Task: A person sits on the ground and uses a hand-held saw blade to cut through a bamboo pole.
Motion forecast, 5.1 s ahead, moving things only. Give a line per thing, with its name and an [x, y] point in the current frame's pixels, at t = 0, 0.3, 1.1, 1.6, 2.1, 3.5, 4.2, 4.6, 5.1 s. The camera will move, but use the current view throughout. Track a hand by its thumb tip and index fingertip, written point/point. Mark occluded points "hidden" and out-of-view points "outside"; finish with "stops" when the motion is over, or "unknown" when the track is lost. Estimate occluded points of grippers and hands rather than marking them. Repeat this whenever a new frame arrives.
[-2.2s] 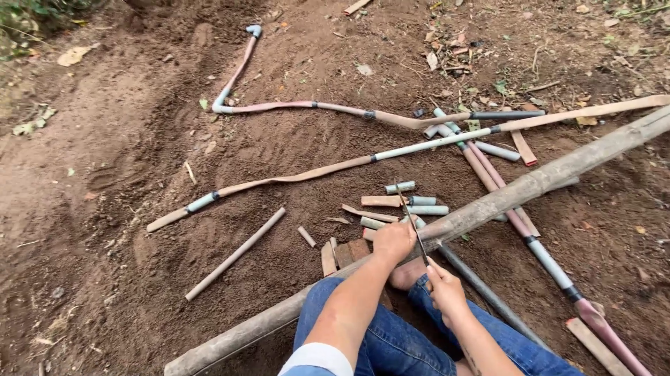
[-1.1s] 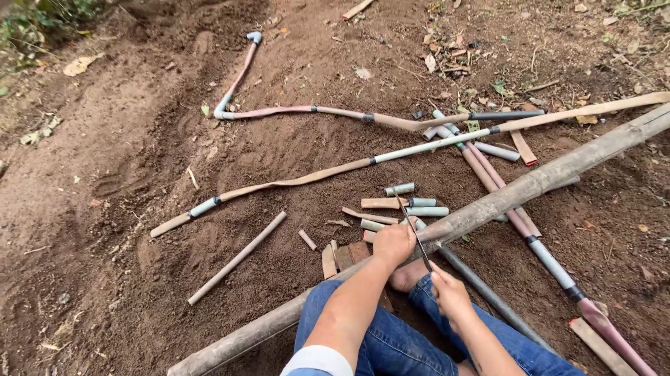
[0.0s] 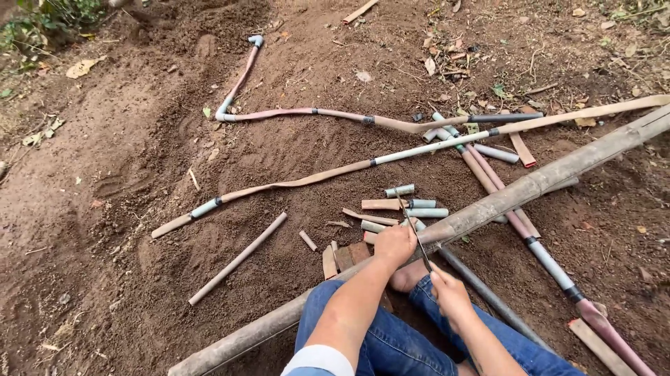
thin metal saw blade: [416, 234] [414, 233] [416, 237] [411, 230] [424, 260] [425, 260] [425, 257] [412, 229] [419, 241]
right hand: [434, 276]/[428, 266] [433, 276]/[428, 264] [436, 286]/[429, 273] [431, 273]/[425, 262] [447, 318]/[441, 301] [447, 323]/[441, 306] [447, 316]/[441, 301] [432, 272]/[426, 260] [439, 292]/[433, 280]

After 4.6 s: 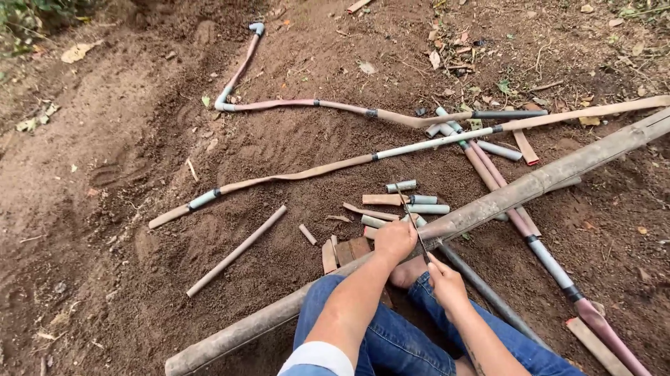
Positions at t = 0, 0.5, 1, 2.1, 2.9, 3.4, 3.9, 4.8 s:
thin metal saw blade: [414, 223] [420, 236] [423, 258] [420, 242] [418, 243] [421, 252] [418, 249] [428, 267]
left hand: [411, 225]/[404, 234] [409, 218]/[402, 230] [408, 225]/[401, 232] [412, 227]/[405, 236] [410, 229]/[403, 233] [410, 225]/[404, 234] [403, 224]/[398, 234] [414, 226]/[410, 216]
right hand: [431, 267]/[426, 255] [437, 287]/[432, 275] [439, 298]/[424, 312] [435, 282]/[424, 300] [438, 287]/[422, 306] [438, 303]/[424, 321] [442, 294]/[430, 315] [440, 314]/[420, 325]

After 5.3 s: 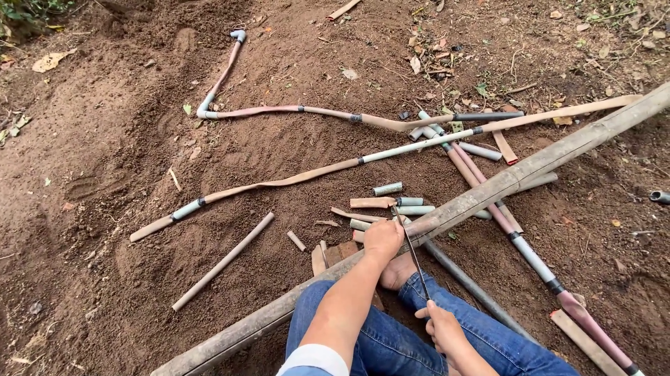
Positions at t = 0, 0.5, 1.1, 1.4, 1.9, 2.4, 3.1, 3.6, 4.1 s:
thin metal saw blade: [412, 254] [412, 253] [408, 252] [408, 252] [411, 224] [396, 217] [397, 226] [398, 229] [398, 242]
right hand: [432, 300]/[417, 316] [434, 297]/[419, 313] [427, 298]/[412, 307] [419, 298]/[426, 299] [428, 274]/[425, 264] [415, 262]/[417, 256] [410, 271]/[415, 270] [413, 286]/[418, 279] [413, 292]/[414, 283]

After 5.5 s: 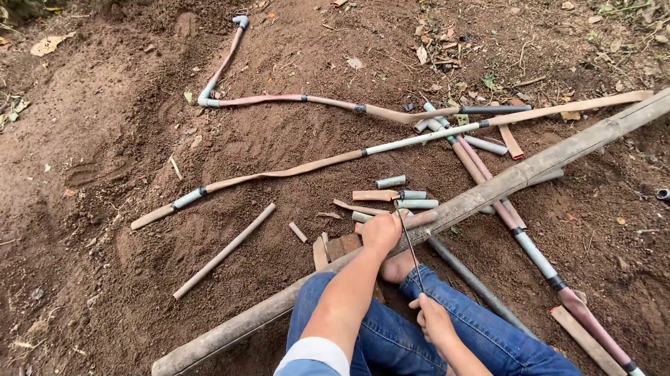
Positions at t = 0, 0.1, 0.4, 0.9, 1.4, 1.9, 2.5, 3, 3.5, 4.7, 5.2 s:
thin metal saw blade: [411, 249] [410, 248] [412, 250] [416, 256] [417, 257] [416, 256] [416, 254] [413, 248] [404, 226] [417, 261] [398, 211]
right hand: [425, 294]/[411, 307] [425, 295]/[411, 306] [431, 300]/[417, 305] [434, 307]/[420, 306] [431, 306]/[417, 307] [432, 307]/[418, 307] [432, 304]/[417, 306] [435, 297]/[420, 305] [422, 265]/[411, 274] [438, 316]/[423, 316] [417, 247]/[408, 257]

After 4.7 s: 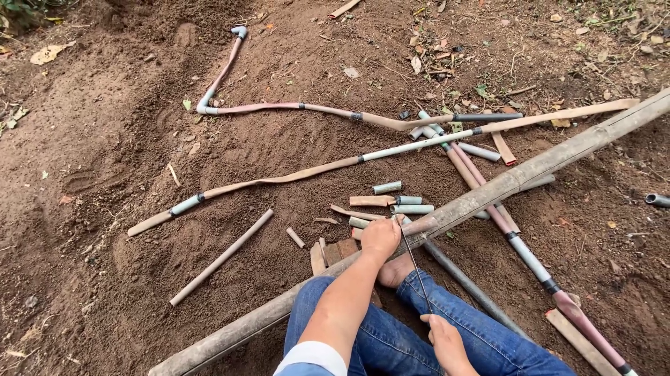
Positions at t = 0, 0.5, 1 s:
thin metal saw blade: [414, 264] [395, 214] [403, 232]
right hand: [435, 319]/[420, 320] [413, 251]/[405, 261] [422, 277]/[409, 288]

